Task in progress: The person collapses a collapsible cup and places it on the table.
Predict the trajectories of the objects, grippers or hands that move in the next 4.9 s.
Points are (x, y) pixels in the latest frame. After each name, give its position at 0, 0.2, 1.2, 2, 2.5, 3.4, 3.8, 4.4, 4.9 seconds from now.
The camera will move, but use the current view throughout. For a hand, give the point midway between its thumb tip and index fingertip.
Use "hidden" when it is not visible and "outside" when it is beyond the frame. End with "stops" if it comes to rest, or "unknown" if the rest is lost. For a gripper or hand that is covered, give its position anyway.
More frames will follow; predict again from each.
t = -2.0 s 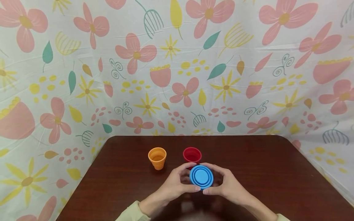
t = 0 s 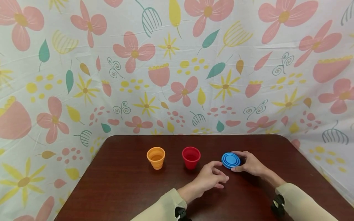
left hand: (232, 170) (232, 170) (231, 170) (208, 177) (192, 170) (190, 155) (191, 155) (191, 156) (191, 161)
right hand: (237, 161) (237, 162) (238, 160) (223, 172) (216, 173) (206, 156) (204, 155) (203, 158) (204, 162)

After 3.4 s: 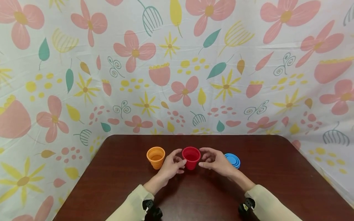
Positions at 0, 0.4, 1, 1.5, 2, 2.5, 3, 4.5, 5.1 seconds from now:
red collapsible cup: (191, 158) (191, 157) (191, 159) (192, 164) (192, 169) (192, 173) stops
left hand: (190, 155) (191, 155) (191, 156) (191, 162) (191, 167) stops
right hand: (206, 156) (204, 155) (203, 158) (204, 163) (204, 169) (205, 172) stops

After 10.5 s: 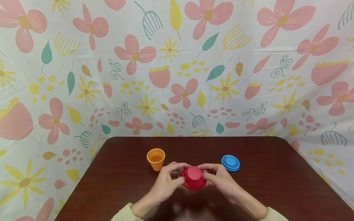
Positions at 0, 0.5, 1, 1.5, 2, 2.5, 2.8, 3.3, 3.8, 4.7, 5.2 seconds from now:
red collapsible cup: (194, 177) (194, 175) (191, 172) stops
left hand: (195, 173) (195, 173) (192, 168) (194, 168) (194, 168) (193, 165) (195, 166) (195, 166) (195, 166) (195, 167) (192, 162)

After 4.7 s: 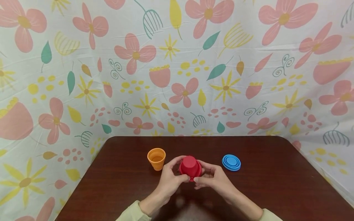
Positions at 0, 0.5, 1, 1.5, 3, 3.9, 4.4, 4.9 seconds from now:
red collapsible cup: (191, 168) (192, 170) (192, 171) stops

